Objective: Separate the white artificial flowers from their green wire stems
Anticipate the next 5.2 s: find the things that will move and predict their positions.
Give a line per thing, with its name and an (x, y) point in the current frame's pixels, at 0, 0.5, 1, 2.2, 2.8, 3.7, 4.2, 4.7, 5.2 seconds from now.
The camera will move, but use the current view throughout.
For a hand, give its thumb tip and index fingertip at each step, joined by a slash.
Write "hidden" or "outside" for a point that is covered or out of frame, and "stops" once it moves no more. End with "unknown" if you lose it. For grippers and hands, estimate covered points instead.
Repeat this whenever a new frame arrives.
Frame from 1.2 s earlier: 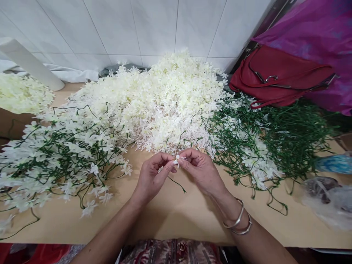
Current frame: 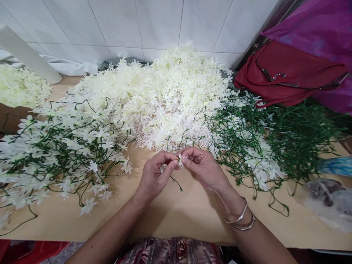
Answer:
green wire stem: (175, 180) (179, 189) (163, 195) stops
white artificial flower: (180, 160) (185, 165) (184, 193) stops
white artificial flower: hidden hidden hidden hidden (159, 155) (170, 156) (175, 161) (177, 161) (181, 158)
left hand: (177, 161)/(178, 163) (178, 170)/(180, 172) (163, 179)/(164, 175) (155, 151)/(153, 146) (159, 150)/(156, 146) (170, 158)/(167, 150) (174, 162)/(172, 157) (177, 165)/(178, 159) (181, 174)/(176, 159)
right hand: (180, 160)/(183, 161) (188, 153)/(189, 149) (186, 157)/(185, 161) (196, 146)/(191, 141) (189, 150)/(185, 154) (179, 163)/(177, 166) (182, 160)/(180, 166) (181, 161)/(179, 167) (185, 157)/(188, 158)

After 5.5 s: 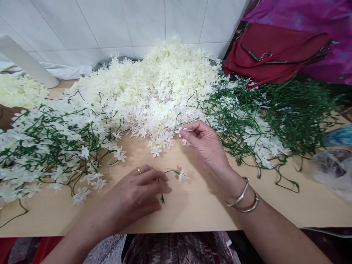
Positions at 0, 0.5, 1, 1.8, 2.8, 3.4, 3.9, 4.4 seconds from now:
green wire stem: (167, 172) (176, 178) (156, 171) (158, 175) (156, 175) (153, 173) (154, 175) (156, 178)
white artificial flower: (182, 176) (186, 187) (152, 187) (164, 187) (165, 184) (157, 183) (157, 182) (160, 189)
white artificial flower: (180, 133) (178, 136) (172, 143) (165, 151) (166, 149) (163, 152) (164, 150) (165, 149)
left hand: (163, 197)/(173, 194) (169, 165)/(178, 162) (166, 152)/(163, 150) (163, 152)/(163, 152) (163, 151)/(162, 152) (162, 151)/(162, 154) stops
right hand: (180, 131)/(184, 130) (178, 136)/(180, 132) (171, 143)/(173, 139) (163, 150)/(168, 148) (163, 149)/(169, 146) (161, 150)/(166, 150) (162, 148)/(166, 146) (164, 148)/(167, 148)

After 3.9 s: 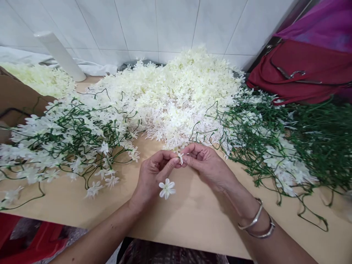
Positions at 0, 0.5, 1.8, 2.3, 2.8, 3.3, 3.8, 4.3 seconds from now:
white artificial flower: (167, 188) (170, 197) hidden hidden hidden hidden hidden hidden
white artificial flower: hidden hidden (170, 155) (171, 153) (172, 151) (185, 195) (204, 142) (201, 137)
right hand: (180, 156)/(182, 154) (181, 156)/(183, 156) (202, 140)/(198, 142) (196, 142)/(193, 144) (193, 145)/(189, 145) (201, 141)/(197, 139) (211, 135)/(208, 132) (207, 137)/(202, 139)

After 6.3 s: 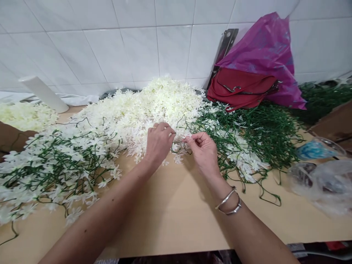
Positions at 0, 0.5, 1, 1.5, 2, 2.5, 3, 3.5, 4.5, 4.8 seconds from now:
green wire stem: hidden (154, 212) (164, 180) (149, 196) (151, 196) (152, 199) (148, 199) (148, 195) (150, 195) (147, 196)
white artificial flower: (186, 139) (182, 142) (185, 140) (164, 170) (165, 172) (164, 177) (165, 173) (165, 177) (163, 170) (169, 180)
left hand: (173, 132)/(174, 134) (175, 184)/(175, 187) (175, 161)/(176, 161) (156, 174)/(158, 174) (160, 177)/(160, 178) (159, 179)/(160, 180) (159, 179)/(160, 177) (159, 179)/(160, 179) (156, 175)/(159, 174) (158, 167)/(160, 166)
right hand: (185, 136)/(191, 138) (182, 139)/(186, 140) (182, 137)/(187, 138) (161, 169)/(163, 172) (163, 172)/(163, 174) (162, 175)/(163, 176) (162, 174)/(164, 174) (162, 176)/(163, 176) (180, 154)/(179, 154) (181, 156)/(179, 160)

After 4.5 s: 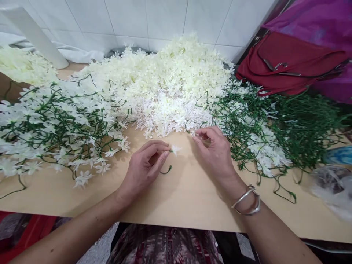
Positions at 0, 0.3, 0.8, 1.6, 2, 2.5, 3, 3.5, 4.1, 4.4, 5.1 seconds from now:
white artificial flower: (175, 150) (181, 160) stops
white artificial flower: hidden hidden hidden (177, 126) (179, 127) (192, 136) (196, 134) (196, 134) (201, 132) stops
left hand: (169, 153)/(172, 153) (171, 146)/(173, 144) (177, 125)/(178, 126) (178, 125)/(174, 126) (182, 126)/(178, 127) (190, 137)/(192, 135) (189, 137)/(195, 133) (188, 138)/(195, 133) (186, 138)/(193, 136) (191, 142)/(196, 141) (171, 184)/(172, 179)
right hand: (197, 136)/(195, 135) (197, 138)/(193, 142) (205, 134)/(201, 136) (195, 138)/(193, 142) (200, 134)/(195, 134) (195, 136)/(196, 137) (197, 136)/(203, 128) (197, 134)/(197, 134) (204, 130)/(208, 131) (204, 131)/(206, 132) (203, 133)/(201, 134)

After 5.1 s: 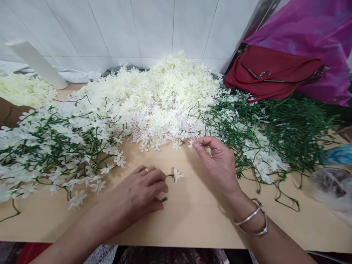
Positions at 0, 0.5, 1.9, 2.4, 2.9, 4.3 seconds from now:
green wire stem: (163, 199) (176, 174) (169, 164) (167, 172) (167, 173) (168, 175)
white artificial flower: (178, 175) (194, 182) hidden (189, 177) (188, 180) (189, 182)
white artificial flower: (191, 143) (190, 144) (180, 155) (178, 156) (177, 158) (177, 154)
left hand: (167, 199)/(167, 193) (173, 188)/(177, 189) (173, 152)/(174, 151) (174, 155)/(174, 158) stops
right hand: (195, 143)/(194, 145) (194, 145)/(193, 145) (179, 153)/(181, 152) (177, 155)/(180, 156) (175, 155)/(178, 156) (174, 152)/(177, 155)

